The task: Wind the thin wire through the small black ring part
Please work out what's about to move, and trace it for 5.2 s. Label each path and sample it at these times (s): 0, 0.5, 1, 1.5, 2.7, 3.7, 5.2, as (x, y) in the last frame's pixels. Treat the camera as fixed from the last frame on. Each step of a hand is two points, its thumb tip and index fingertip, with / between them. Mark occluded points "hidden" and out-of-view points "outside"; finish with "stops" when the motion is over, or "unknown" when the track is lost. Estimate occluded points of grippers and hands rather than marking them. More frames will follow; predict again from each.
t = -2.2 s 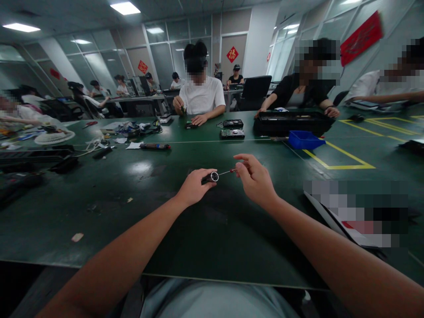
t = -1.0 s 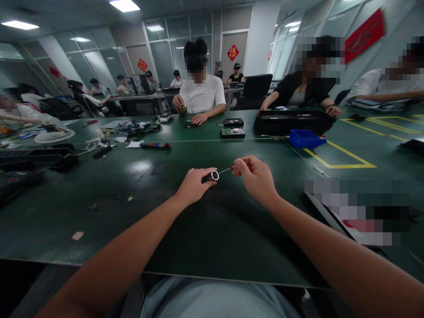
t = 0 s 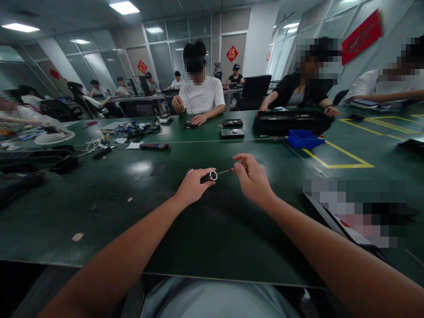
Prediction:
black cylindrical part with silver ring: (210, 177) (210, 177) (210, 178) (211, 179) (217, 187) (172, 169) hidden
left hand: (214, 182)/(216, 170) (214, 182)/(216, 170) (213, 183)/(217, 173) (213, 184)/(217, 173) (223, 189)/(227, 186) (177, 159)/(181, 159) unknown
right hand: (236, 163)/(232, 161) (237, 159)/(235, 164) (243, 156)/(240, 162) (241, 159)/(238, 165) (243, 158)/(240, 163) (242, 158)/(239, 163) (239, 160)/(236, 166)

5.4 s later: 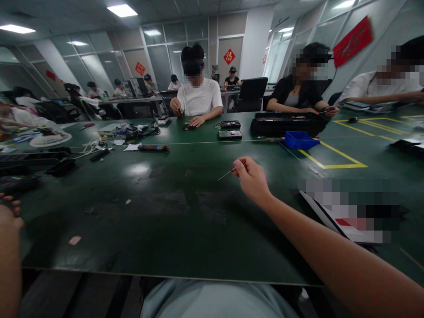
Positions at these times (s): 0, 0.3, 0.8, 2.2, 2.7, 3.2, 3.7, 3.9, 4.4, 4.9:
thin red-handled screwdriver: (231, 171) (231, 171) (231, 171) (230, 173) (227, 171) (226, 171) stops
right hand: (236, 161)/(234, 167) (235, 161)/(233, 167) (235, 161)/(232, 167) (233, 162)/(231, 168) (232, 165)/(229, 165) (230, 164)/(231, 171) (224, 169)/(235, 180) (224, 171)/(231, 177) (224, 174)/(223, 171) (228, 169)/(224, 168)

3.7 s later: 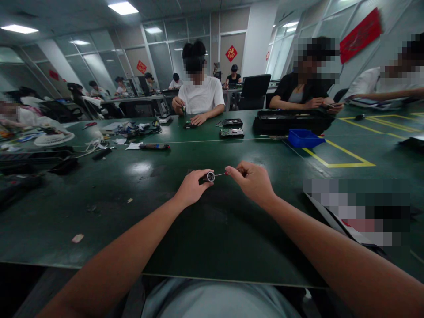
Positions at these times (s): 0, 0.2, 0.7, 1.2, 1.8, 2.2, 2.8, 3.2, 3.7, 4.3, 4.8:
right hand: (227, 168)/(238, 179) (226, 170)/(233, 176) (226, 173)/(225, 170) (231, 167)/(227, 167) (239, 156)/(236, 165) (238, 159)/(235, 164) (232, 162)/(236, 172) (226, 169)/(234, 176) (230, 166)/(228, 172) (234, 163)/(231, 165) (242, 156)/(240, 163)

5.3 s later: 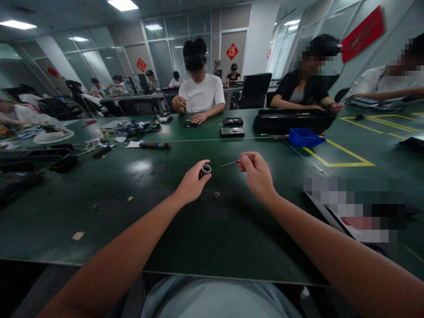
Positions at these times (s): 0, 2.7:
right hand: (243, 156)/(241, 157) (237, 160)/(234, 164)

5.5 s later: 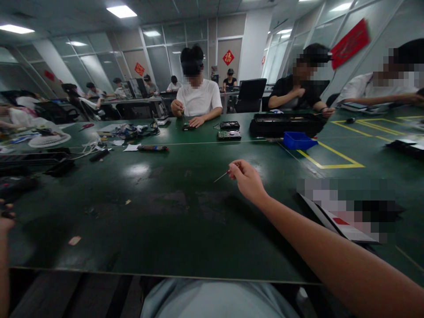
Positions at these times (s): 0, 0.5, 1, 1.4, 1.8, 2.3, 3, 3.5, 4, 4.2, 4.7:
black cylindrical part with silver ring: hidden (73, 172) (172, 159) (205, 165) (211, 172) (212, 170) (208, 170) (209, 172) stops
thin red-handled screwdriver: (228, 171) (228, 171) (229, 171) (229, 170) (230, 170) (232, 170) (232, 171) (231, 165) (232, 163) (230, 165) (228, 168)
right hand: (231, 164)/(229, 169) (231, 164)/(230, 168) (233, 162)/(231, 167) (233, 161)/(232, 166) (233, 160)/(232, 166) (234, 158)/(234, 166) (232, 160)/(234, 167) (236, 158)/(234, 161) (241, 156)/(238, 158) (237, 158)/(235, 160) (230, 164)/(235, 170)

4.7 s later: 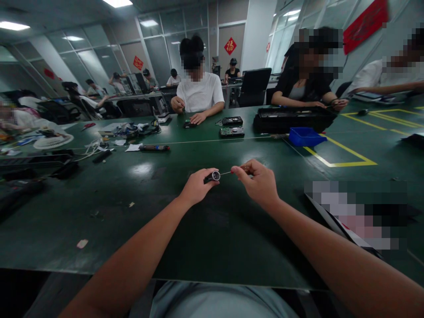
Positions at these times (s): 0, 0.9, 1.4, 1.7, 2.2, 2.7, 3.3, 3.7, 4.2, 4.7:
right hand: (233, 168)/(238, 174) (239, 164)/(236, 165) (246, 157)/(243, 164) (242, 161)/(238, 164) (234, 166)/(245, 179) (233, 171)/(230, 170) (238, 165)/(236, 165) (244, 160)/(243, 166) (241, 164)/(239, 165) (235, 170)/(233, 170)

